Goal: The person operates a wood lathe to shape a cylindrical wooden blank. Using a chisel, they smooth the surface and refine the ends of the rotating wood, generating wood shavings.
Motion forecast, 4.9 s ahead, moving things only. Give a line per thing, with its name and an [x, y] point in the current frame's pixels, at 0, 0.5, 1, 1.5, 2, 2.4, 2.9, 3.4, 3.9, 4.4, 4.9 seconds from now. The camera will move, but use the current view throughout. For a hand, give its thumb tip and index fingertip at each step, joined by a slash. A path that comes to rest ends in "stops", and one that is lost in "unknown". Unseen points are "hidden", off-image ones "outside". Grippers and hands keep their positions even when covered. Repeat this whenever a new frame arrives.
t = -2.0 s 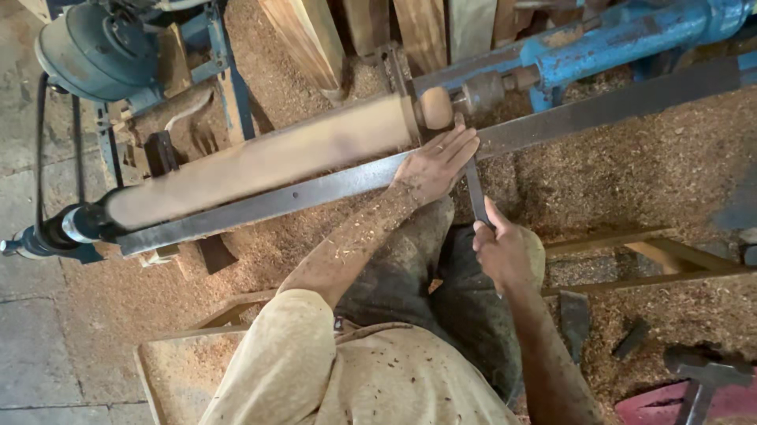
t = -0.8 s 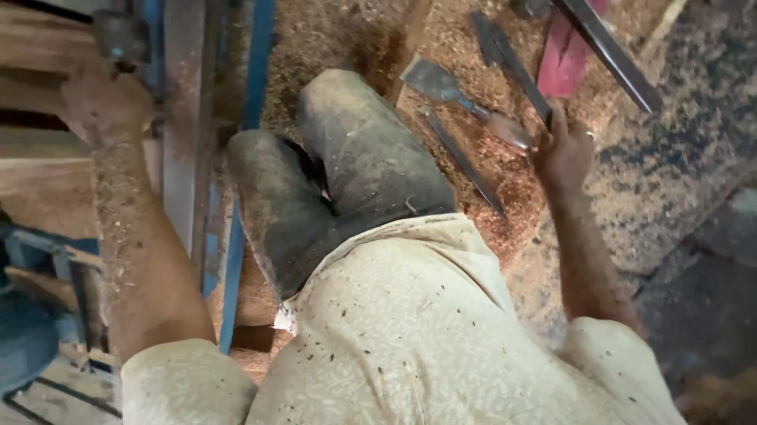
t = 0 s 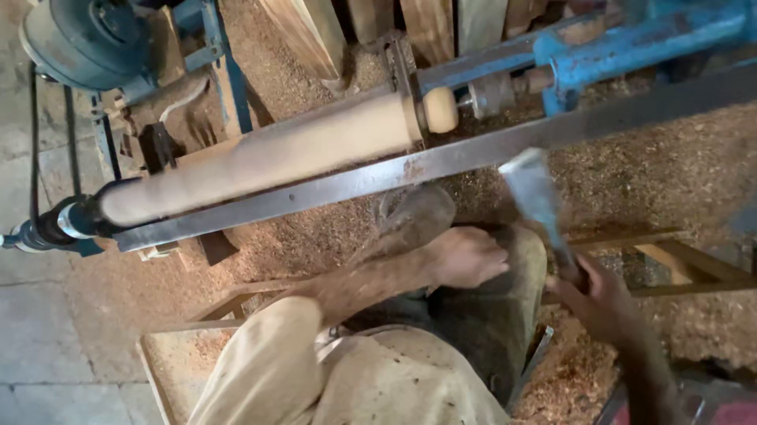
wide blue chisel with wooden handle: [551, 230] [526, 184] [532, 172] [535, 175] [527, 193] [513, 209] [476, 226] [455, 226] stops
left hand: [496, 257]/[495, 243] [471, 187]/[496, 164] [469, 187]/[494, 160] [473, 185]/[494, 161] [471, 192]/[488, 169] [470, 200]/[481, 181] [457, 210]/[481, 190] [445, 219]/[471, 197] [444, 217]/[466, 192] stops
right hand: [554, 285]/[561, 283] [558, 205]/[570, 199] [573, 197]/[575, 180] [573, 205]/[571, 185] [549, 229]/[561, 215] [514, 250]/[534, 238] [463, 260]/[461, 253] [439, 254]/[443, 235] [429, 246]/[445, 225] [428, 244]/[446, 218] [427, 244]/[440, 218]

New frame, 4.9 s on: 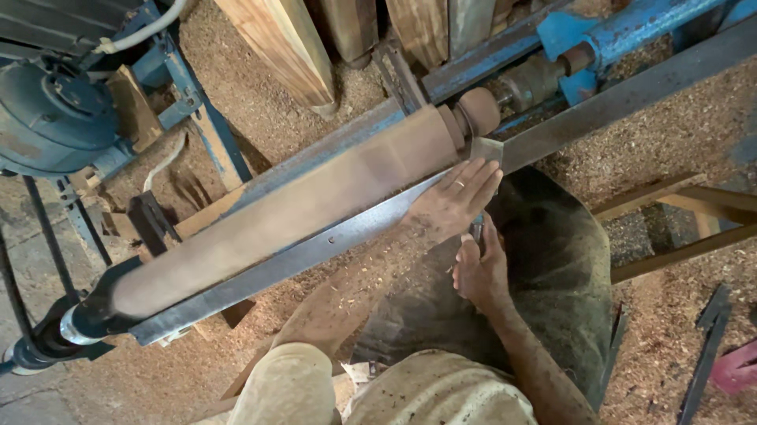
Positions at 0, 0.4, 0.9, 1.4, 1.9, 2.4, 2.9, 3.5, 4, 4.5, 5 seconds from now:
narrow flat steel chisel: [612, 355] [612, 355] [612, 355] [612, 355] [612, 355] [612, 355] [612, 355] [612, 355] [612, 355] [612, 355] [670, 309]
wide blue chisel with wooden handle: [479, 215] [480, 218] [504, 207] [515, 202] [529, 190] [543, 186] [531, 196] [531, 195] [682, 246] [658, 353] [658, 353]
left hand: [475, 207]/[493, 176] [476, 206]/[494, 175] [497, 196]/[515, 163] [508, 188]/[523, 159] [505, 185]/[529, 154] [505, 186]/[534, 155] [496, 196]/[516, 165] [502, 190]/[518, 165] [485, 230]/[498, 212] [529, 252]/[552, 239] [483, 240]/[512, 221]
right hand: [465, 238]/[471, 208] [468, 238]/[470, 210] [494, 228]/[489, 210] [511, 229]/[504, 205] [536, 226]/[524, 195] [560, 215]/[544, 187] [544, 228]/[528, 197] [544, 226]/[529, 198] [671, 288]/[684, 265] [617, 353]/[625, 349] [635, 305]/[650, 299]

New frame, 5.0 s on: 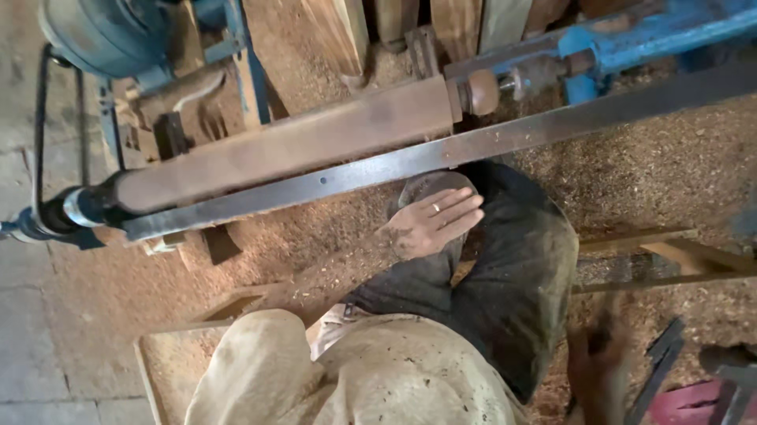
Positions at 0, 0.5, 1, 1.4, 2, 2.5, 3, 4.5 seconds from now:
narrow flat steel chisel: [601, 334] [500, 185] [499, 179] [498, 178] [495, 182] stops
left hand: [450, 226]/[476, 211] [454, 184]/[485, 154] [454, 182]/[482, 149] stops
right hand: [572, 323]/[587, 322] [511, 212]/[506, 193] [512, 207]/[507, 182] [510, 204]/[505, 179] [507, 208]/[503, 184] [504, 207]/[501, 182] stops

